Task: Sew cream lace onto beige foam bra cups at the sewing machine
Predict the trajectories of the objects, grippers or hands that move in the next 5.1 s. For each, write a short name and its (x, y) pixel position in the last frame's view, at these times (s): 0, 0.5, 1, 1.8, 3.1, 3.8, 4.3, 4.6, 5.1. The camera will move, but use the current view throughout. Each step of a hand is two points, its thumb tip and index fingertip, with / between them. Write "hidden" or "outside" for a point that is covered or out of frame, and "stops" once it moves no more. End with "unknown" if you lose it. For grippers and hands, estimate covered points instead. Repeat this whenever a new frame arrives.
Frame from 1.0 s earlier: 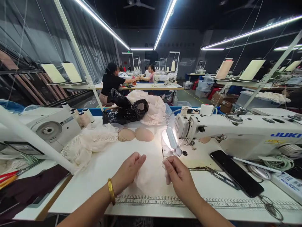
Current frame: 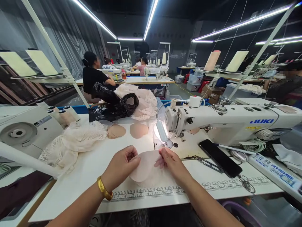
cream lace cup piece: (150, 177) (151, 152) (162, 151) (164, 151) (163, 149) (159, 151) (149, 169) (153, 172) (155, 169)
sheer pale mesh lining piece: (146, 166) (150, 149) hidden hidden hidden hidden hidden hidden hidden
left hand: (141, 160)/(135, 162) (143, 150)/(139, 151) (155, 151)/(158, 156) (161, 149)/(158, 155) (164, 145)/(163, 148) (156, 150)/(159, 151) (149, 162)/(152, 159) (156, 173)/(159, 158) (149, 152)/(153, 153)
right hand: (160, 148)/(157, 156) (165, 154)/(159, 154) (171, 150)/(164, 153) (171, 150)/(170, 156) (173, 150)/(167, 151) (164, 149)/(162, 146) unknown

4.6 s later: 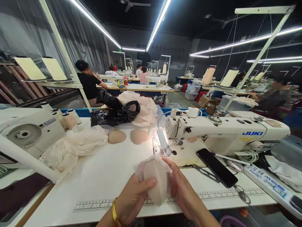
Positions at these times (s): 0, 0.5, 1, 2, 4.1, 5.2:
cream lace cup piece: (154, 178) (156, 174) (158, 174) (170, 176) (165, 163) (163, 154)
left hand: (157, 178)/(160, 163) (150, 157)/(154, 159) (157, 160)/(161, 160) (161, 169)/(163, 173) (153, 158)/(161, 159) (162, 164)/(158, 157)
right hand: (173, 162)/(163, 156) (165, 173)/(169, 160) (165, 180)/(171, 159) (174, 155)/(167, 157) (179, 155)/(172, 155) (169, 159)/(166, 157)

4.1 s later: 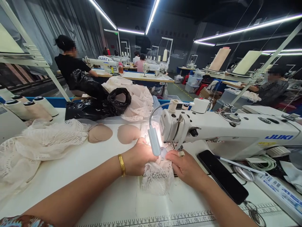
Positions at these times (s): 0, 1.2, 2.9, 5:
cream lace cup piece: (157, 172) (156, 160) (156, 158) (154, 151)
left hand: (142, 165)/(153, 166) (154, 173)/(150, 163) unknown
right hand: (176, 161)/(167, 161) (163, 167)/(159, 163) (168, 158)/(162, 156) (168, 165)/(164, 168)

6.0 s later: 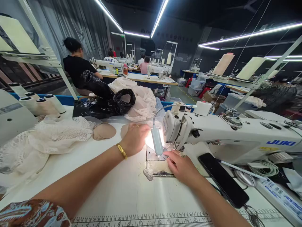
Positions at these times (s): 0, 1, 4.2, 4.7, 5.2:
cream lace cup piece: (147, 134) (134, 116) hidden hidden hidden
small dark thread snips: hidden hidden (202, 190) (202, 190) (204, 179)
left hand: (142, 139)/(148, 140) (126, 111)/(123, 114) (75, 148)/(87, 135) unknown
right hand: (170, 158)/(163, 157) (170, 158)/(163, 157) (132, 213)/(129, 208) (136, 213)/(130, 217) (209, 183)/(205, 182)

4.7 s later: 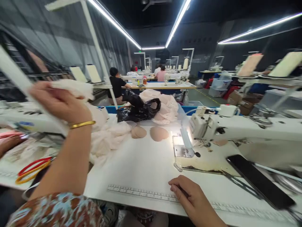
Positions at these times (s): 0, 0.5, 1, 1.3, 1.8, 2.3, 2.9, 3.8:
cream lace cup piece: hidden (161, 165) (175, 174) (178, 173) (180, 168) (180, 168) (175, 179) (171, 177)
cream lace cup piece: hidden hidden (155, 182) (138, 150) stops
small dark thread snips: (231, 178) (231, 172) (179, 168) (188, 164) (196, 163) (214, 167) stops
right hand: (173, 184)/(168, 188) (236, 176)/(232, 176) (184, 170)/(184, 175) (192, 168)/(191, 172) (188, 165)/(190, 157) (187, 163)/(182, 156) (182, 164)/(179, 171) (181, 153)/(177, 159)

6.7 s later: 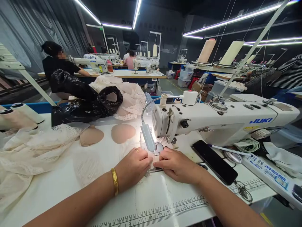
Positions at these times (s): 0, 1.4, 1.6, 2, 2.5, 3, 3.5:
cream lace cup piece: (152, 165) (153, 161) (152, 161) (150, 157) (126, 181) (135, 209) (135, 212)
right hand: (163, 164)/(156, 168) (163, 157)/(157, 156) (163, 156)/(157, 156) (164, 153)/(162, 158) (141, 178)/(145, 163) (149, 221)/(149, 192) (154, 208)/(153, 190)

